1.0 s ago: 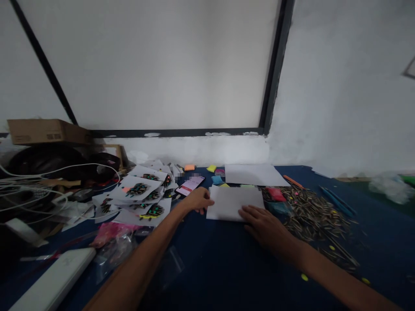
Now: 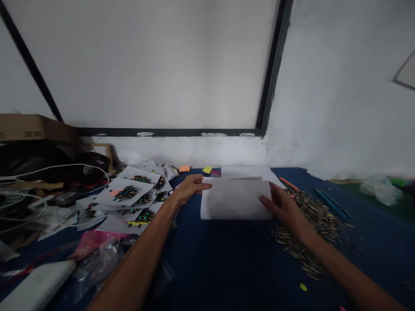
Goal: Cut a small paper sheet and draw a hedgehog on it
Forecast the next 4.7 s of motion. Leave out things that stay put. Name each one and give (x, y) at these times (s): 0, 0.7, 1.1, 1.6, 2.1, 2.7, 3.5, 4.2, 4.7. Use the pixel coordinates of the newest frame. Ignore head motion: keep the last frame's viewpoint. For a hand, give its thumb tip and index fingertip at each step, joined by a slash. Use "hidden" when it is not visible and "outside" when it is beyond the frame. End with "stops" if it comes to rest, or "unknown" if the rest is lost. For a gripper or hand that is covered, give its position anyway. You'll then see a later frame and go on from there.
white paper sheet: (236, 199) (246, 205) (246, 209) (240, 219) (246, 233) (225, 230) stops
left hand: (215, 186)/(203, 184) (224, 184)/(215, 186) (225, 183)/(221, 185) (225, 181)/(226, 177) (253, 199)/(244, 208) (219, 203)/(219, 209) (220, 204)/(216, 211) (218, 211)/(214, 213) (216, 211)/(214, 213)
right hand: (261, 197)/(260, 185) (269, 197)/(263, 195) (270, 197)/(265, 200) (264, 204)/(264, 214) (267, 203)/(270, 216) (244, 230)/(234, 214) (231, 250)/(224, 232) unknown

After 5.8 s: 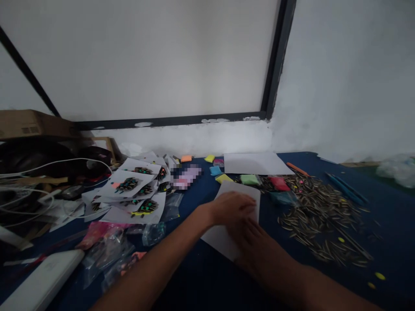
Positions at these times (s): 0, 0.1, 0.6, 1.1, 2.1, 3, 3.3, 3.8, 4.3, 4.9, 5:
right hand: (236, 257)/(223, 226) (237, 257)/(222, 224) (238, 259)/(223, 226) (235, 259)/(224, 228) (235, 248)/(227, 224) (237, 264)/(227, 227) (250, 251)/(249, 221) (239, 264)/(238, 227) (197, 303)/(198, 244) (284, 198)/(283, 200) (311, 205)/(316, 208)

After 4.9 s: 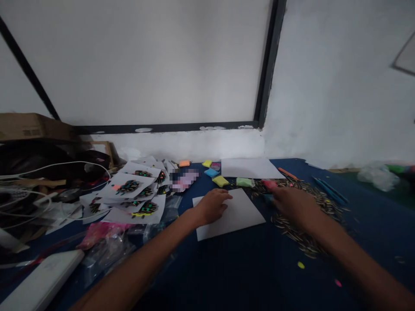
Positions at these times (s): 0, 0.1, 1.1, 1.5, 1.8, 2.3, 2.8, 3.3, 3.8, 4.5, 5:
slim metal craft knife: (337, 236) (337, 236) (274, 226) (275, 200) (263, 190) (271, 206) (276, 220) (275, 218) (272, 215) (276, 222) (275, 220)
left hand: (224, 205)/(231, 197) (223, 202)/(224, 194) (211, 194)/(216, 191) (211, 196)/(218, 194) (211, 194)/(219, 193) (227, 194)/(225, 194) (229, 198)/(227, 194) (225, 194)/(225, 193) (223, 191)/(225, 188) (247, 216)/(252, 207) (245, 216)/(251, 206)
right hand: (276, 198)/(275, 200) (299, 203)/(303, 206) (268, 220)/(269, 227) (268, 196)/(265, 197) (258, 190)/(257, 192) (270, 209)/(272, 217) (280, 222)/(283, 232) (277, 218)/(282, 228) (274, 214)/(271, 220) (277, 220)/(271, 223) (277, 219)/(270, 221)

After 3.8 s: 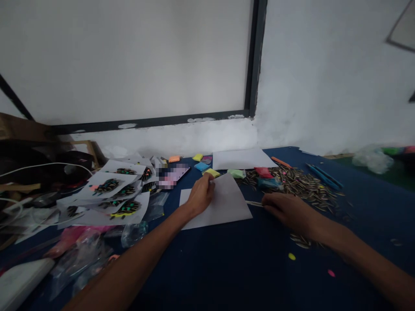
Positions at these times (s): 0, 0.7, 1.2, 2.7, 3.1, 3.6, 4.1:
white paper sheet: (216, 202) (213, 204) (211, 203) (210, 203) (210, 203) (211, 205) (209, 208)
left hand: (212, 184)/(214, 181) (236, 209)/(243, 199) (235, 209)/(242, 198) (236, 210)/(247, 209) (235, 209)/(246, 209) (230, 204)/(244, 201) (234, 208)/(244, 201)
right hand: (265, 204)/(263, 211) (269, 210)/(263, 214) (268, 209)/(261, 212) (264, 212)/(257, 215) (262, 213)/(256, 216) (263, 210)/(256, 213) (265, 208)/(257, 210)

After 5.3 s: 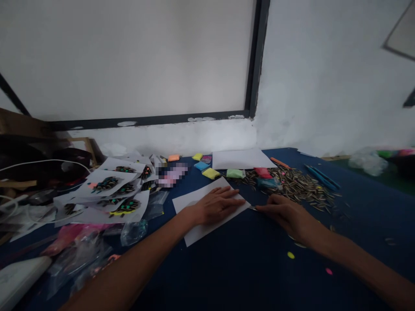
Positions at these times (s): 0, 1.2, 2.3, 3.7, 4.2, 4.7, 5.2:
slim metal craft knife: (262, 210) (260, 214) (260, 212) (256, 216) (259, 212) (258, 214) (257, 215)

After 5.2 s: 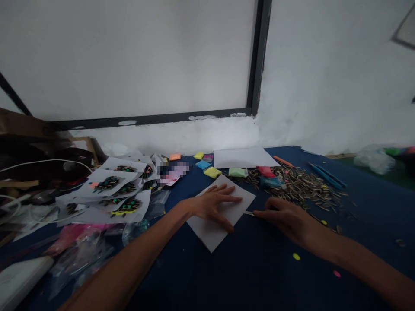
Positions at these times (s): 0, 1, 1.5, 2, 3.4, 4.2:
right hand: (267, 217)/(250, 214) (264, 223)/(244, 220) (268, 218)/(251, 213) (271, 219)/(254, 217) (271, 225)/(251, 222) (271, 217)/(255, 213)

